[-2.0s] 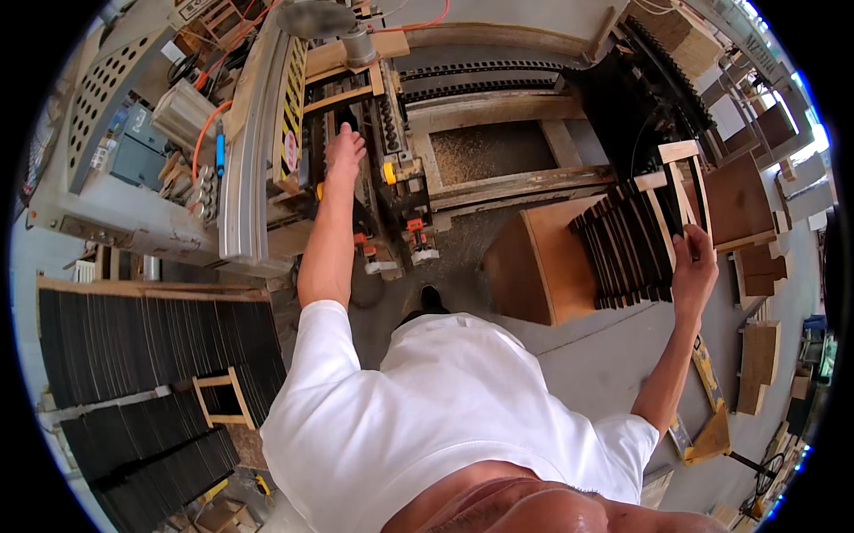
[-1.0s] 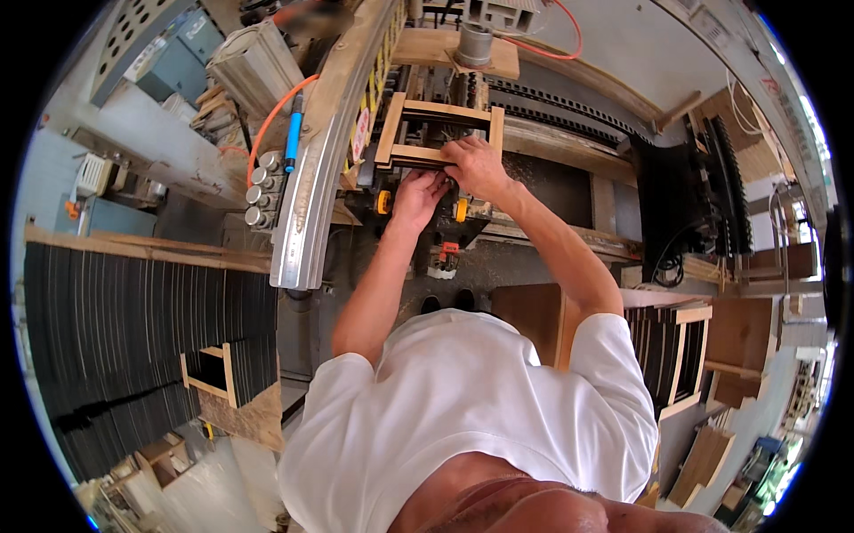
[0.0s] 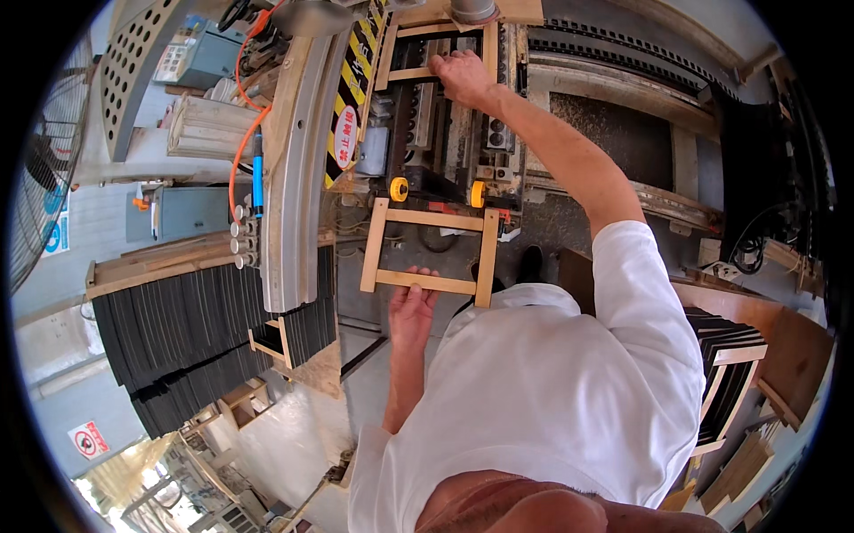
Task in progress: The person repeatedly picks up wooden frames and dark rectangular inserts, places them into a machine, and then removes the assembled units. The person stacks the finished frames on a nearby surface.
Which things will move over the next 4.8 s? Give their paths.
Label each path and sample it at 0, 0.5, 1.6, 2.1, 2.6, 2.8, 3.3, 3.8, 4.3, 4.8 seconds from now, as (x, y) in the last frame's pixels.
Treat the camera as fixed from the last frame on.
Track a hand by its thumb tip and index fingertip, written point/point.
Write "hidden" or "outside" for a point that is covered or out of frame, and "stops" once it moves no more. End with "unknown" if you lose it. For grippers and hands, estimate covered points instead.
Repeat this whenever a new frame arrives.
light wooden frame with dark edges: (430, 251) (409, 264) (419, 271) (401, 281) (313, 352) (283, 366) (274, 329) (264, 337) stops
light wooden frame with dark edges: (434, 53) (438, 48) (438, 51) (443, 43) (437, 36) (413, 57) (444, 57) stops
light wooden frame with dark edges: (727, 397) (727, 397) (727, 397) (727, 397) (727, 397) (727, 397) (727, 397) (727, 397) (718, 402) (735, 381)
left hand: (416, 287)/(416, 270) (397, 285)/(402, 275) (405, 288)/(407, 282) (401, 294)/(402, 286) (316, 369)/(315, 360) (283, 384)/(284, 376) (274, 345)/(276, 345) (294, 327)/(282, 323) (338, 309)/(327, 299) (433, 177)/(431, 165)
right hand: (449, 80)/(441, 67) (452, 75)/(442, 64) (441, 80)/(436, 67) (458, 69)/(450, 57) (458, 62)/(452, 48) (418, 73)/(421, 58) (421, 224)/(421, 215) (485, 273)/(484, 267) (714, 381)/(730, 377) (697, 419)/(711, 413)

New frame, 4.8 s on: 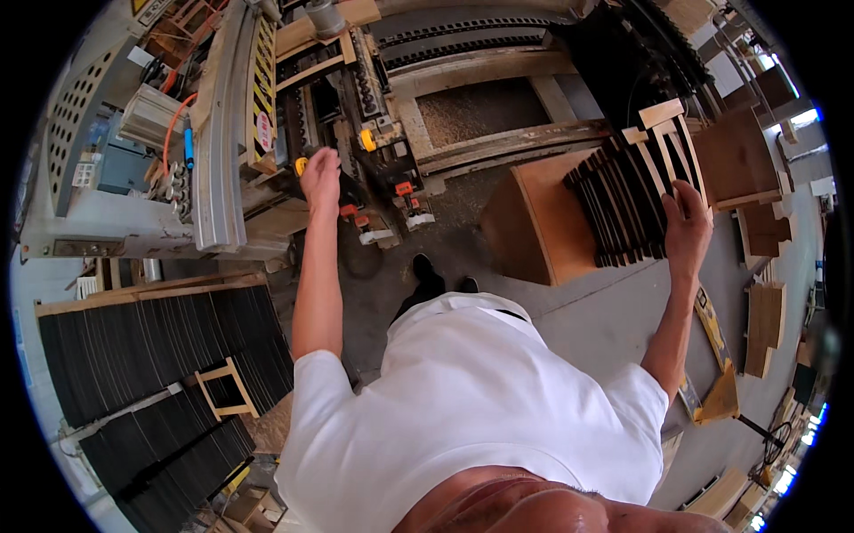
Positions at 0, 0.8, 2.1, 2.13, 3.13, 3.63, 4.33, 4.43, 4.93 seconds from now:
light wooden frame with dark edges: (314, 56) (319, 75) (313, 166) (313, 169) (314, 241) (336, 243) (304, 269) (289, 287) (229, 429)
light wooden frame with dark edges: (674, 157) (411, 65) (307, 69) (308, 69) (299, 73) (293, 81) (305, 61) (302, 61) (291, 65)
left hand: (330, 151)/(326, 149) (318, 92)/(327, 95) (329, 235)/(329, 223) (328, 238)/(328, 227) (327, 284)/(330, 277) (349, 285)/(350, 280) (334, 307)/(331, 301) (324, 320)/(320, 315) (260, 442)/(258, 435)
right hand: (667, 196)/(675, 183) (425, 105)/(418, 92) (323, 86)/(313, 80) (323, 86)/(313, 80) (319, 80)/(311, 77) (316, 82)/(311, 78) (319, 80)/(311, 75) (321, 79)/(312, 72) (296, 79)/(300, 71)

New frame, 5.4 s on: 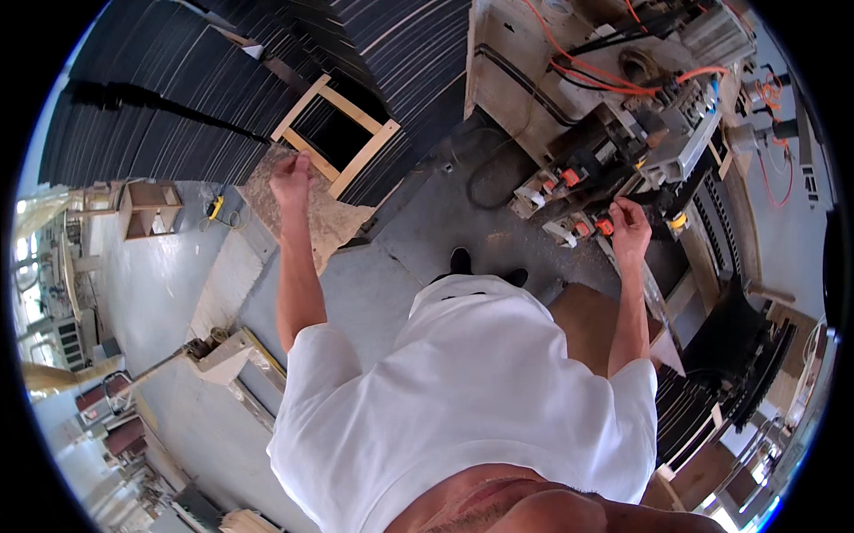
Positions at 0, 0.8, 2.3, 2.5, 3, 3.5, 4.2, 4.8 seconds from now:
light wooden frame with dark edges: (718, 151) hidden (712, 144) (711, 158) (718, 176) (690, 225) (598, 206) (572, 205)
light wooden frame with dark edges: (694, 442) (694, 442) (742, 298) (733, 223) (700, 162) (701, 136) (706, 126) (704, 126)
left hand: (306, 156)/(300, 156) (388, 150)/(365, 129) (685, 135)/(676, 134) (673, 166)/(673, 164) (672, 174)/(674, 165) (617, 233)/(618, 215) (537, 213)/(538, 201) (524, 215)/(524, 208)
right hand: (616, 206)/(618, 201) (639, 300)/(645, 294) (720, 332)/(728, 328) (718, 257)/(724, 253) (687, 191)/(694, 186) (691, 156)/(694, 148) (693, 143)/(698, 135) (690, 139)/(694, 131)

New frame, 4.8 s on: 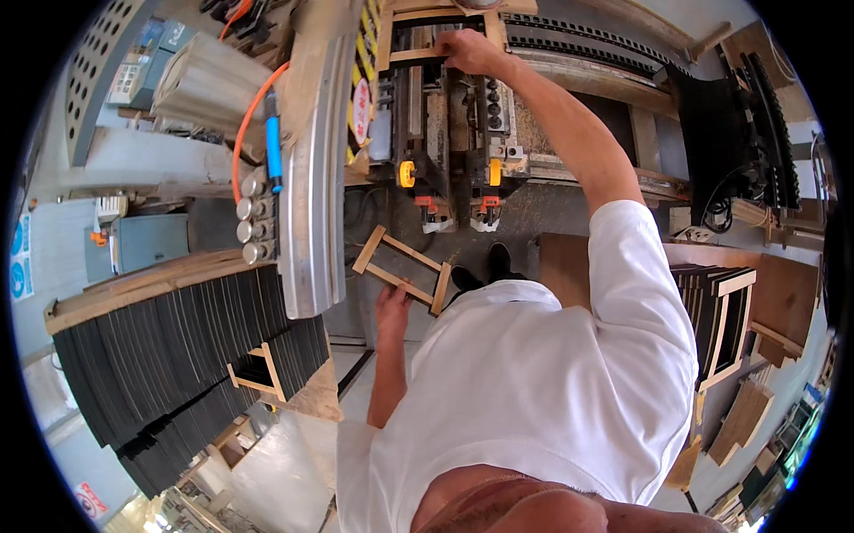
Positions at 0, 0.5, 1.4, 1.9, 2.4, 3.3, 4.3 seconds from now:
light wooden frame with dark edges: (402, 269) (418, 264) (395, 281) (312, 382) (254, 376) (248, 370) (254, 376)
left hand: (402, 286)/(400, 277) (416, 278)/(415, 271) (403, 300)/(399, 291) (322, 407)/(318, 396) (256, 395)/(257, 389) (276, 355)/(255, 354) (434, 123)/(429, 119)
right hand: (449, 60)/(443, 49) (448, 59)/(432, 52) (449, 58)/(438, 47) (450, 48)/(444, 31) (408, 195)/(406, 188) (535, 259)/(535, 249) (722, 341)/(730, 333)

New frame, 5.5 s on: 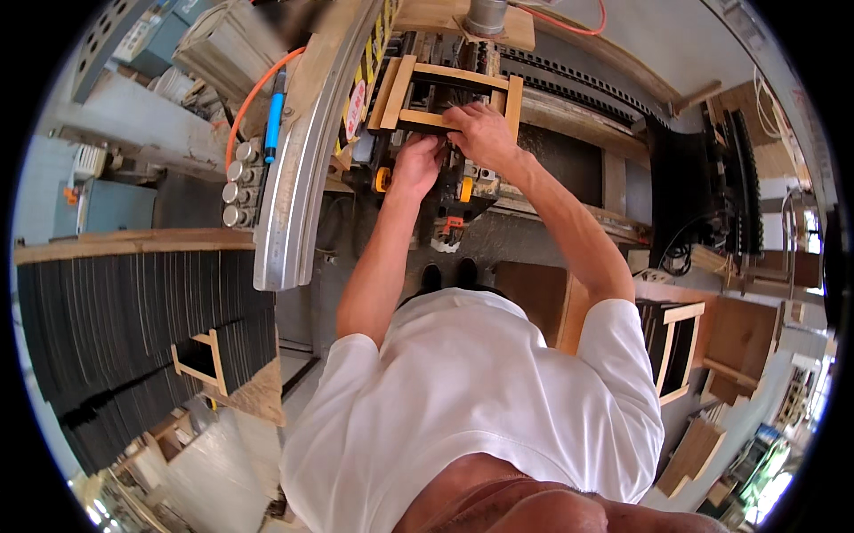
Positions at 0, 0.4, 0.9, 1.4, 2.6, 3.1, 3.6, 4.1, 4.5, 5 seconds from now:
light wooden frame with dark edges: (435, 105) (433, 148) (402, 242) (356, 273) (370, 290) (369, 296) (370, 294) (375, 308) (377, 287) (368, 296)
light wooden frame with dark edges: (451, 100) (449, 73) (436, 64) (438, 53) (444, 57) (438, 57) (441, 54) (434, 53) (433, 54) (442, 51)
left hand: (434, 136)/(436, 122) (421, 176)/(419, 161) (392, 280)/(387, 261) (348, 297)/(346, 284) (361, 306)/(360, 299) (361, 310)/(361, 306) (366, 305)/(367, 300) (370, 313)/(371, 309) (375, 294)/(373, 291) (369, 308)/(366, 302)
right hand: (455, 134)/(452, 121) (448, 99)/(445, 88) (438, 89)/(431, 80) (437, 79)/(429, 66) (484, 69)/(500, 55) (489, 62)/(501, 53) (442, 76)/(446, 59) (437, 75)/(428, 64) stops

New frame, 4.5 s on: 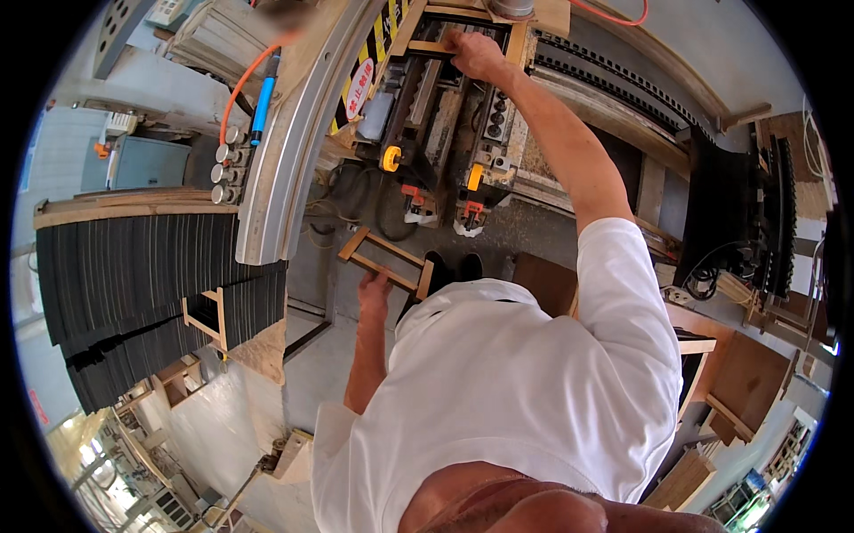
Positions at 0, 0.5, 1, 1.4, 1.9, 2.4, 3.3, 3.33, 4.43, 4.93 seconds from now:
light wooden frame with dark edges: (386, 263) (374, 270) (310, 310) (228, 366) (209, 303) (202, 317) stops
light wooden frame with dark edges: (462, 33) (471, 31) (469, 29) (473, 43) (473, 43) (473, 43) (473, 43) (473, 43) (458, 71) (450, 96)
light wooden frame with dark edges: (694, 370) (694, 370) (694, 370) (694, 370) (694, 370) (694, 370) (674, 381) (675, 379) (544, 109) (465, 83)
left hand: (384, 269)/(383, 265) (374, 282)/(374, 276) (314, 342)/(306, 330) (230, 390)/(228, 382) (206, 323)/(208, 318) (217, 322)/(211, 317) (416, 163)/(419, 157) (419, 151)/(421, 145) (447, 93)/(452, 94) (442, 121)/(443, 111)
right hand: (463, 54)/(450, 44) (463, 55)/(455, 41) (461, 55)/(456, 40) (423, 102)/(427, 87) (398, 284)/(396, 272) (433, 294)/(433, 280) (656, 390)/(665, 386) (657, 389)/(666, 385) (536, 157)/(535, 144) (471, 115)/(468, 98)

